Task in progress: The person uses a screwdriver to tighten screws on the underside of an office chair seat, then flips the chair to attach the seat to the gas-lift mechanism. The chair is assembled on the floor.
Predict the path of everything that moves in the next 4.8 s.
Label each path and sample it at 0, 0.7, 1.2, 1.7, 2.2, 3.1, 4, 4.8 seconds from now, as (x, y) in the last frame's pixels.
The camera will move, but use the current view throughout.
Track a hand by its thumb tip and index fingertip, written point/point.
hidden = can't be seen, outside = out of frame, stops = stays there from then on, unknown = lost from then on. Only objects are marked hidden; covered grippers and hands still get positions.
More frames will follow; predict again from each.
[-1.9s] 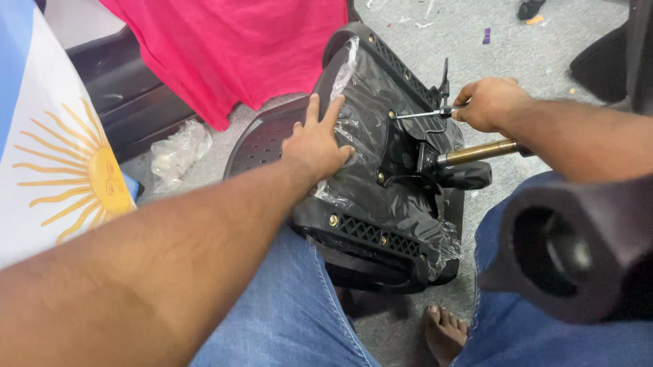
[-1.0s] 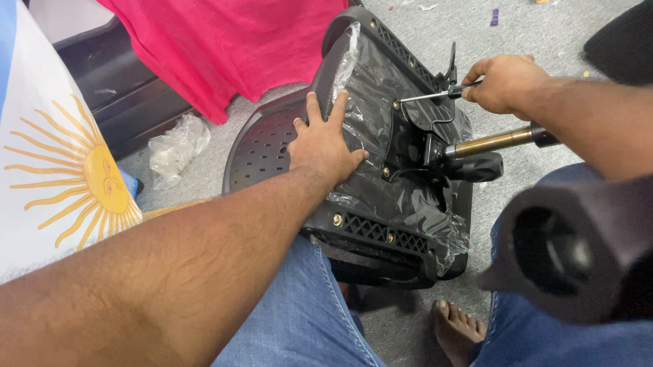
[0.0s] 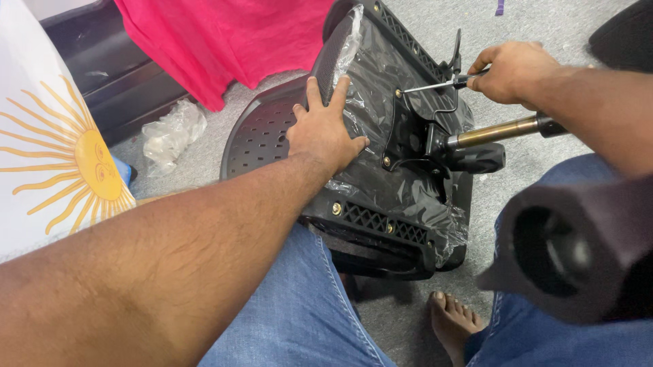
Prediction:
left hand: (365, 145)/(344, 74) (366, 144)/(335, 60) (355, 120)/(292, 98) (357, 116)/(296, 98) stops
right hand: (470, 86)/(475, 73) (459, 89)/(489, 102) (453, 96)/(477, 76) (459, 98)/(491, 86) (452, 74)/(480, 85) (471, 83)/(475, 64) (472, 82)/(469, 86) (477, 56)/(476, 71)

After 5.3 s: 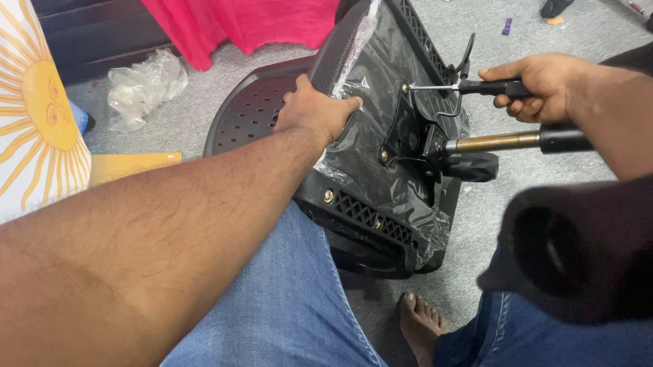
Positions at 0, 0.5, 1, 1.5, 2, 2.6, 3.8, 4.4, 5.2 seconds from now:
black-handled screwdriver: (467, 88) (468, 77) (467, 83) (467, 71) (463, 76) stops
right hand: (487, 68)/(489, 85) (527, 19)/(519, 50) (491, 63)/(501, 78) (521, 22)/(515, 58) (502, 49)/(503, 57) (516, 40)/(515, 55) (526, 32)/(519, 63) (510, 41)/(510, 53) (504, 52)/(512, 56)

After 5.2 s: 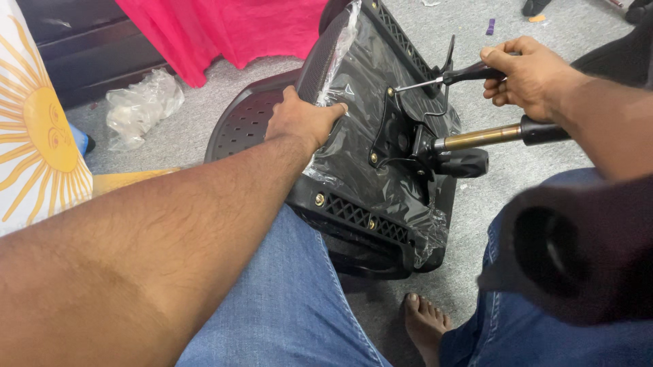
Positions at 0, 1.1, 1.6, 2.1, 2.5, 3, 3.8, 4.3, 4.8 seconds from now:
left hand: (345, 110)/(292, 92) (343, 104)/(293, 91) (339, 115)/(288, 104) (348, 127)/(289, 104) (348, 161)/(290, 105) (347, 160)/(298, 102) (343, 162)/(294, 105) stops
right hand: (485, 52)/(495, 55) (500, 31)/(489, 63) (477, 48)/(483, 61) (488, 32)/(487, 54) (479, 53)/(478, 61) (475, 48)/(476, 65) (485, 48)/(479, 73) (481, 49)/(475, 71) (479, 58)/(477, 75)

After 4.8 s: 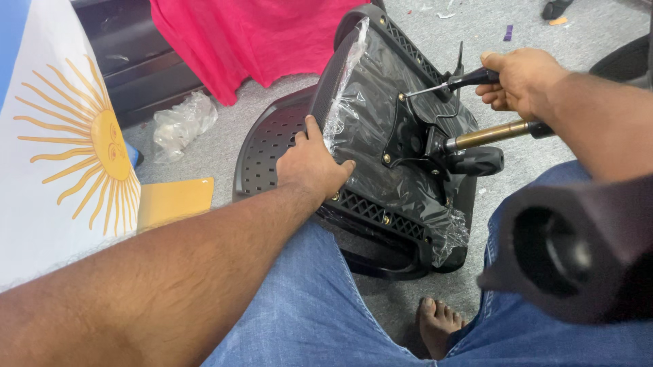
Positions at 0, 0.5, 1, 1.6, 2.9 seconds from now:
left hand: (351, 168)/(303, 115) (352, 167)/(302, 113) (363, 154)/(310, 95) (353, 153)/(321, 96) (352, 152)/(320, 96)
right hand: (487, 58)/(486, 74) (487, 46)/(487, 65) (479, 60)/(479, 68) (482, 57)/(481, 78) (500, 38)/(489, 69)

